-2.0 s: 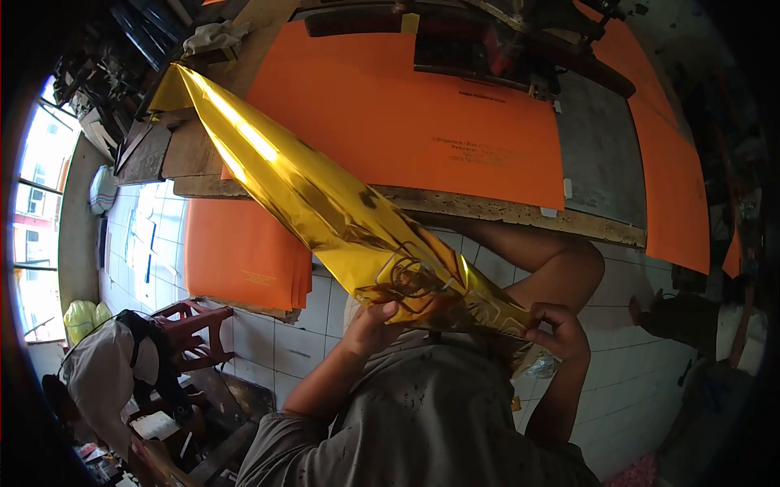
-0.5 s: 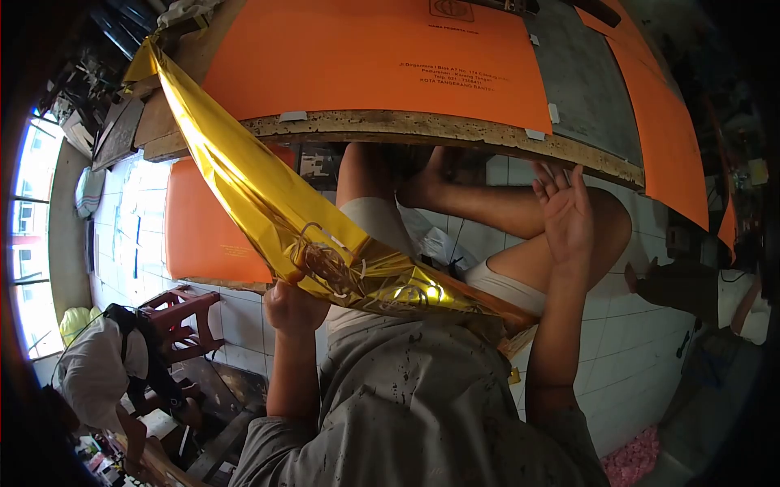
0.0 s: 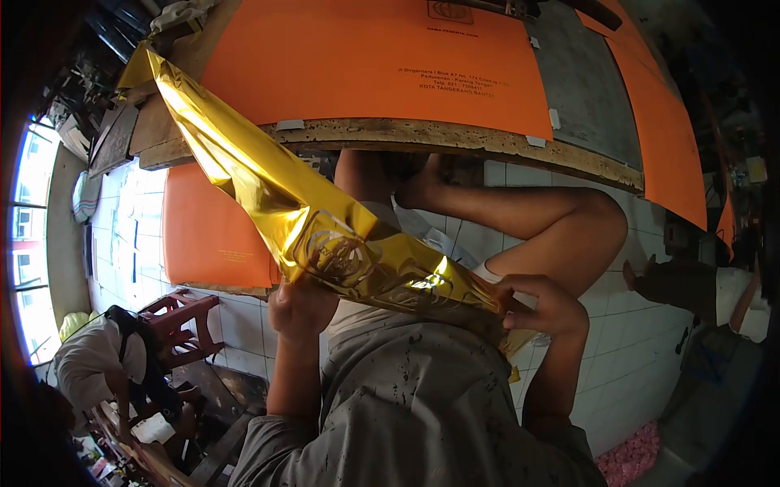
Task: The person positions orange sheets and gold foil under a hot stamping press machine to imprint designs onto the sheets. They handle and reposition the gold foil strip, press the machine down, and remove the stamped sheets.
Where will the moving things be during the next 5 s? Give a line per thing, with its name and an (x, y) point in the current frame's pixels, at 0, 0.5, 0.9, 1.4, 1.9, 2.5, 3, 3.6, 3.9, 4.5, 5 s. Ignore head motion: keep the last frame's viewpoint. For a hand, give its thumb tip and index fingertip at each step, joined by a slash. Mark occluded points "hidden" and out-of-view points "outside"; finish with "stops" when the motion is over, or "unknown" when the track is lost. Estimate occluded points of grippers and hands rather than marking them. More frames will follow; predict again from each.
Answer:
gold foil strip: (323, 241) (345, 212) (355, 198) (367, 171) (398, 129) (414, 28) (382, 12) outside outside outside outside
left hand: (266, 293)/(299, 230) (295, 248)/(333, 211) (247, 238)/(279, 178) (206, 161)/(206, 171) (257, 44)/(250, 44) outside/(250, 1) outside outside outside outside (342, 228)/(342, 227)
right hand: (501, 321)/(494, 299) (537, 306)/(542, 306) (561, 295)/(563, 297) (577, 287)/(578, 289) (635, 236)/(638, 241) (590, 49)/(598, 57) (566, 13)/(582, 26) (569, 22)/(573, 27) (572, 27)/(574, 29) (589, 22)/(586, 24) (588, 99)/(587, 78)

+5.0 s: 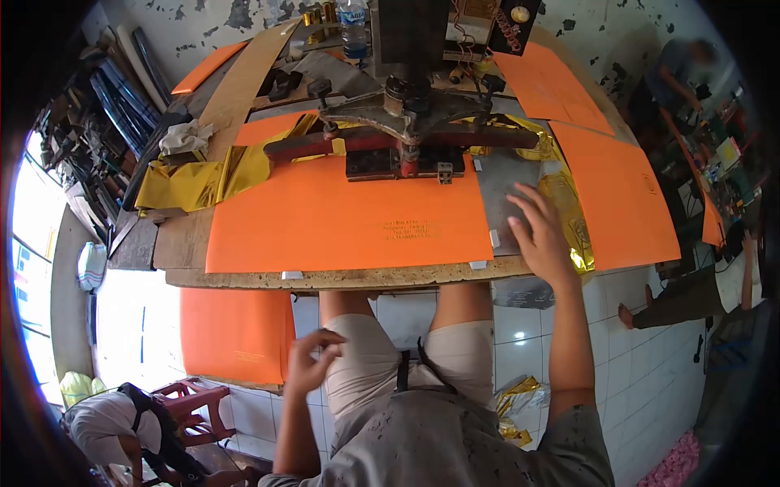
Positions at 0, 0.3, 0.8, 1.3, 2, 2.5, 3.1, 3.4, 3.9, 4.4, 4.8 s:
gold foil strip: (286, 140) (286, 140) (282, 170) (287, 212) (352, 395) outside (334, 425) (313, 448) (312, 406) (332, 362) (336, 339)
left hand: (339, 346)/(339, 344) (378, 370)/(378, 365) (360, 379)/(361, 378) (378, 376)/(380, 371) (397, 342)/(411, 302) (415, 377)/(429, 344) (374, 466)/(400, 404) (284, 446)/(300, 393) (292, 415)/(311, 366) (311, 379)/(337, 345) (302, 357)/(344, 331)
right hand: (517, 217)/(516, 196) (492, 172)/(487, 154) (487, 158)/(478, 147) (496, 205)/(482, 192) (461, 408)/(453, 392) (494, 390)/(522, 334) (521, 451)/(544, 429) (524, 463)/(540, 442) (526, 425)/(535, 405) (536, 392)/(541, 387) (550, 375)/(551, 371)

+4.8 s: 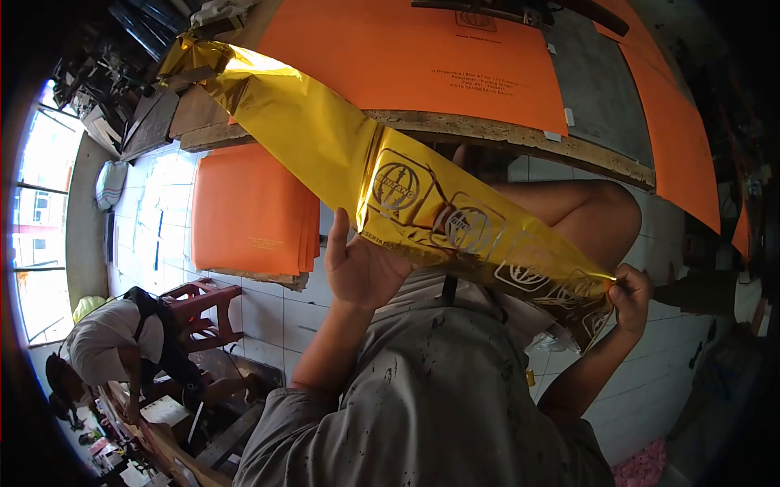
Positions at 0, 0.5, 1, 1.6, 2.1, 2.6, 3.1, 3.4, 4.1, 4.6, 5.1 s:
gold foil strip: (384, 183) (390, 174) (393, 182) (284, 208) (282, 247) (201, 90) stops
orange sheet: (408, 51) (408, 51) (408, 51) (408, 51) (408, 51) (408, 51) (409, 43) (410, 45) (408, 118) (409, 137) (436, 144)
left hand: (332, 211)/(393, 180) (334, 215)/(404, 185) (330, 215)/(387, 185) (194, 222)/(211, 186) (179, 233)/(189, 224) (168, 215)/(169, 209) (262, 77)/(245, 72) (268, 69)/(248, 75) (227, 170)/(211, 129) (237, 205)/(225, 173) (253, 225)/(240, 182)
right hand: (614, 289)/(610, 288) (615, 277)/(610, 279) (604, 281)/(604, 281) (511, 248)/(508, 248) (615, 178)/(588, 178) (610, 183)/(589, 200) (562, 100)/(581, 92) (541, 90)/(561, 83) (573, 202)/(574, 164) (568, 184)/(570, 149) (587, 204)/(594, 157)

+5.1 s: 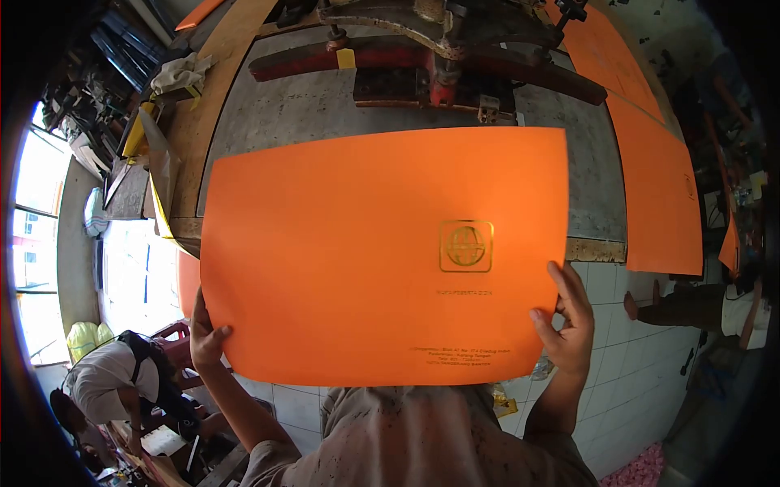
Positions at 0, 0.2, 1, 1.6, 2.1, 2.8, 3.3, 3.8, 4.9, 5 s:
orange sheet: (384, 256) (450, 262) (646, 154) stops
orange sheet: (208, 294) (208, 294) (208, 294) (192, 288) (172, 294) (159, 429) (281, 328) (377, 354) (379, 133) (383, 134)
left hand: (228, 328)/(212, 278) (292, 371)/(284, 320) (295, 321)/(305, 320) (273, 284)/(260, 276) (195, 308)/(203, 305) (280, 373)/(244, 366) (173, 312)/(171, 293) (231, 262)/(215, 224) (235, 89)/(228, 77) (225, 98)/(214, 83)
right hand: (536, 311)/(549, 266) (613, 301)/(631, 268) (664, 201)/(668, 187) (528, 273)/(544, 233) (305, 353)/(297, 338) (212, 377)/(190, 353) (546, 243)/(527, 209) (557, 274)/(575, 231) (517, 117)/(510, 92) (530, 123)/(525, 97)

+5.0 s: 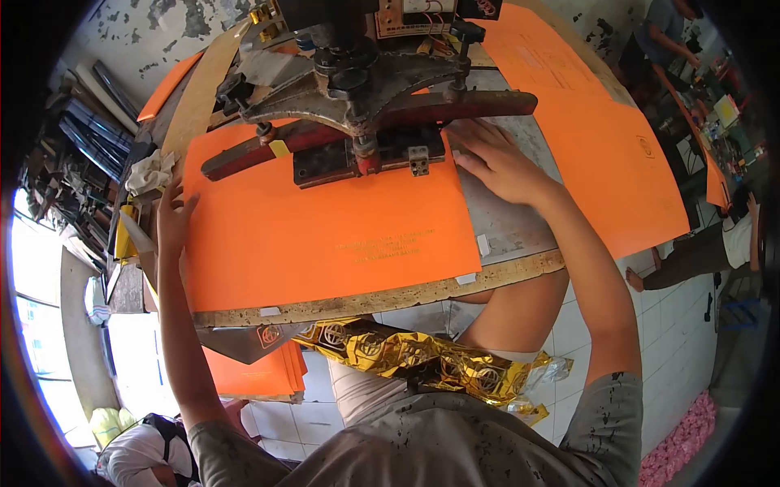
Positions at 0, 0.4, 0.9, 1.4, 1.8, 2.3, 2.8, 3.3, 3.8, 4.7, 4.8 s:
orange sheet: (329, 212) (329, 207) (328, 192) (351, 208) (351, 213) (337, 215) (307, 220) (315, 214) stops
left hand: (193, 196)/(181, 182) (247, 294)/(239, 275) (240, 296)/(236, 276) (241, 302)/(234, 275) (263, 311)/(251, 280) (272, 310)/(258, 284) (279, 307)/(266, 288) stops
right hand: (463, 159)/(454, 134) (470, 279)/(467, 242) (470, 275)/(474, 248) (496, 246)/(493, 228) (484, 279)/(473, 262) (479, 283)/(476, 259) (466, 290)/(468, 254) (466, 292)/(468, 254) (465, 288)/(467, 254) (465, 281)/(471, 247) (466, 280)/(470, 247)

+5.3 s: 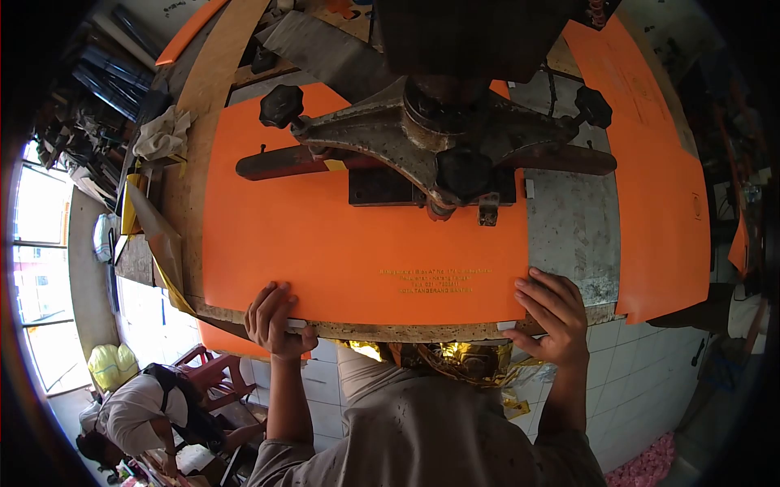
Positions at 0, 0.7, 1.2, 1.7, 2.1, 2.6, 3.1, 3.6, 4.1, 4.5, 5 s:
gold foil strip: (368, 351) (368, 351) (368, 351) (368, 351) (368, 351) (294, 332) (267, 397) (365, 243) (380, 244) (397, 190) (391, 178)
orange sheet: (361, 225) (371, 229) (361, 227) (361, 226) (357, 231) (331, 247) stops
left hand: (310, 323)/(291, 299) (269, 306)/(254, 276) (270, 303)/(254, 276) (270, 303)/(254, 276) (265, 310)/(250, 287) (251, 328)/(246, 325) (215, 413)/(224, 390) (220, 321)/(213, 305) (207, 239)/(201, 214) (233, 223)/(224, 192) (228, 211)/(224, 180)
right hand: (507, 329)/(521, 295) (525, 311)/(526, 283) (525, 311)/(524, 280) unknown

